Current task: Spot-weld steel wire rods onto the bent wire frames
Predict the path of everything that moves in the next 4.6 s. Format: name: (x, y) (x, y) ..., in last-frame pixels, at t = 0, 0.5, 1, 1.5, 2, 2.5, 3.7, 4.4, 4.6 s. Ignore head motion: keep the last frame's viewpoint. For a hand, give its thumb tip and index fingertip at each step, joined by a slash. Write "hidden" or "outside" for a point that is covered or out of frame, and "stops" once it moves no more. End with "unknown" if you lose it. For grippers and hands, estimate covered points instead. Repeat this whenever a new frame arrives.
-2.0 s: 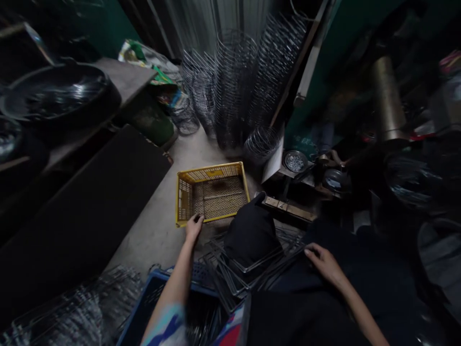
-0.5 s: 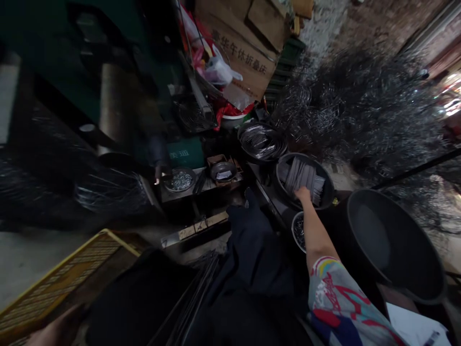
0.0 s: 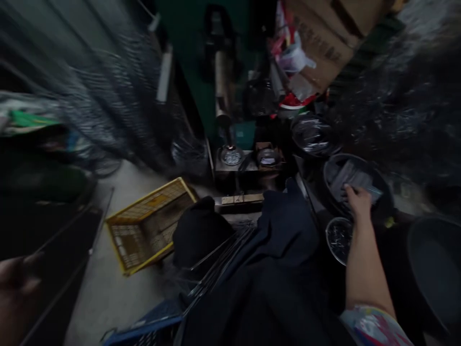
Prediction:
rectangular bent wire frame: hidden (222, 225) (255, 222) (229, 216) (241, 214) (246, 213) (242, 209) stops
straight steel wire rod: (349, 185) (339, 160) (308, 186) (267, 208) (243, 208) (245, 208) (243, 207) (243, 202) (242, 203)
right hand: (343, 184)/(342, 185) (340, 198)/(343, 174) (306, 220)/(307, 194) (278, 254)/(265, 223) (255, 256)/(244, 230) (257, 254)/(248, 226) (255, 260)/(243, 229) (260, 254)/(242, 228) (260, 254)/(241, 228)

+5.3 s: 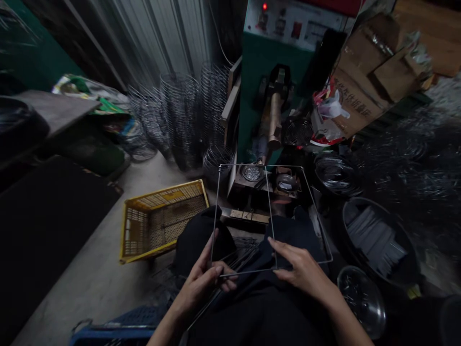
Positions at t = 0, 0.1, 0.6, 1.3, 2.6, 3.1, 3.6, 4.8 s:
rectangular bent wire frame: (271, 215) (270, 218) (268, 168) (259, 142) (269, 240) (279, 218) (287, 200) (267, 193)
straight steel wire rod: (271, 215) (271, 219) (269, 168) (259, 140) (270, 239) (281, 223) (290, 210) hidden
left hand: (222, 264)/(213, 236) (222, 265)/(213, 236) (233, 200)/(224, 179) (230, 166)/(222, 151) (210, 187)/(224, 189) unknown
right hand: (278, 271)/(268, 239) (279, 272)/(268, 239) (271, 207)/(272, 184) (271, 167)/(272, 155) (328, 261)/(318, 255) (356, 286)/(356, 284) (367, 295)/(366, 292) (278, 195)/(277, 202)

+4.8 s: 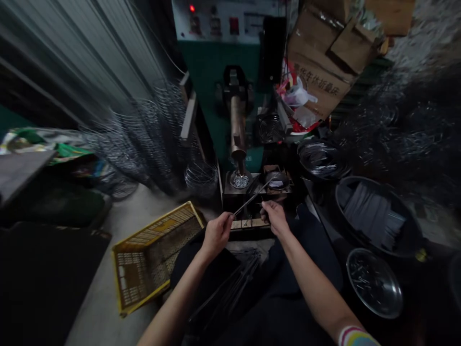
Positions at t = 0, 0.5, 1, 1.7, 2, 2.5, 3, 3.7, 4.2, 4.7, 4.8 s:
rectangular bent wire frame: (250, 204) (242, 197) (236, 190) (232, 189) (233, 189) (238, 180) (237, 177) (219, 216) (132, 250) hidden hidden
small bent wire piece: (262, 204) (248, 194) (243, 187) (240, 182) (241, 182) (244, 180) (244, 175) (225, 205) hidden hidden hidden
left hand: (233, 218)/(235, 221) (224, 224)/(228, 224) (221, 219)/(225, 219) (219, 212)/(225, 213) (220, 210)/(225, 211) (222, 207)/(227, 209) (225, 201)/(230, 202) (198, 231)/(201, 234) (85, 279)/(102, 274) (151, 291)/(152, 303) (177, 312)/(175, 318)
right hand: (262, 202)/(264, 208) (248, 196)/(250, 200) (243, 188)/(246, 192) (241, 182)/(245, 186) (241, 181)/(244, 185) (243, 179)/(248, 183) (244, 174)/(250, 180) (247, 231)/(251, 232) (250, 253)/(255, 252) (264, 240)/(267, 237) (264, 235)/(266, 232)

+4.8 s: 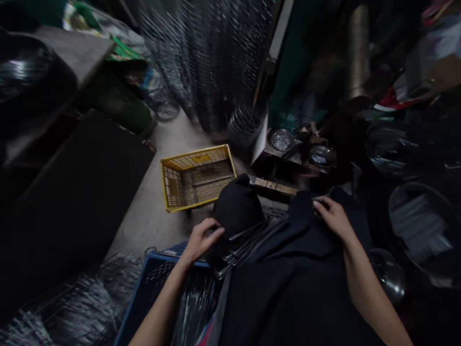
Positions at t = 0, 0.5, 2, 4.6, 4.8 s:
rectangular bent wire frame: hidden (254, 238) (268, 179) (292, 212) (296, 211)
straight steel wire rod: hidden hidden hidden (448, 245) (428, 231)
left hand: (223, 229)/(219, 231) (240, 234)/(233, 241) (246, 168)/(238, 173) (254, 253)/(235, 222) (259, 250)/(240, 220)
right hand: (314, 204)/(312, 202) (401, 223)/(397, 221) (268, 229)/(268, 229) (455, 250)/(447, 240) (431, 272)/(422, 239)

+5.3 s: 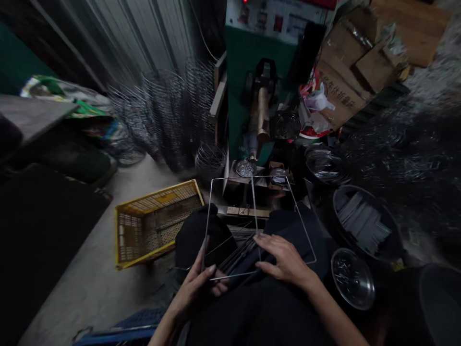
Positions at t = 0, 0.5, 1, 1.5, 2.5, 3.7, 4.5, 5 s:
rectangular bent wire frame: (257, 225) (258, 219) (262, 213) (264, 209) (251, 144) (252, 141) (259, 206) (265, 204)
straight steel wire rod: (256, 215) (255, 215) (261, 210) (262, 207) (251, 143) (251, 140) (258, 199) (269, 202)
left hand: (217, 265)/(205, 244) (218, 260)/(206, 240) (221, 254)/(209, 234) (221, 251)/(212, 230) (227, 172)/(216, 157) (227, 164)/(216, 151) unknown
right hand: (259, 266)/(253, 240) (263, 270)/(254, 241) (268, 264)/(259, 236) (268, 262)/(260, 233) (261, 174)/(260, 162) (285, 150)/(290, 146) (350, 230)/(340, 225) (343, 263)/(342, 264)

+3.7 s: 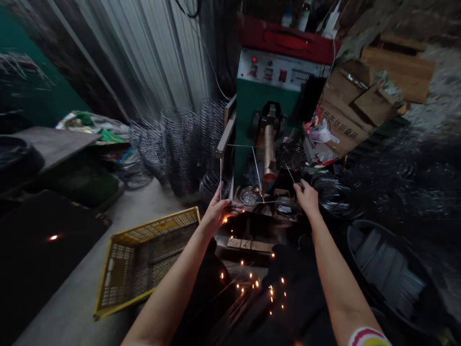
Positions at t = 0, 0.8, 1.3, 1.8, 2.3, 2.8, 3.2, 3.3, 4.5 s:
rectangular bent wire frame: (259, 175) (266, 249) (273, 246) (280, 243) (267, 247) (274, 238) (260, 222) (258, 219) (255, 204)
straight steel wire rod: (258, 174) (265, 240) (278, 245) (292, 250) hidden hidden hidden hidden hidden
small bent wire piece: hidden hidden hidden hidden hidden hidden (265, 220) (264, 218) (262, 203)
right hand: (293, 184)/(299, 179) (381, 292)/(366, 280) (373, 329)/(372, 329) (389, 325)/(379, 315) (355, 307)/(351, 306) (303, 246)/(301, 249) (266, 221)/(267, 227) (263, 219)/(264, 225) (262, 203)/(264, 209)

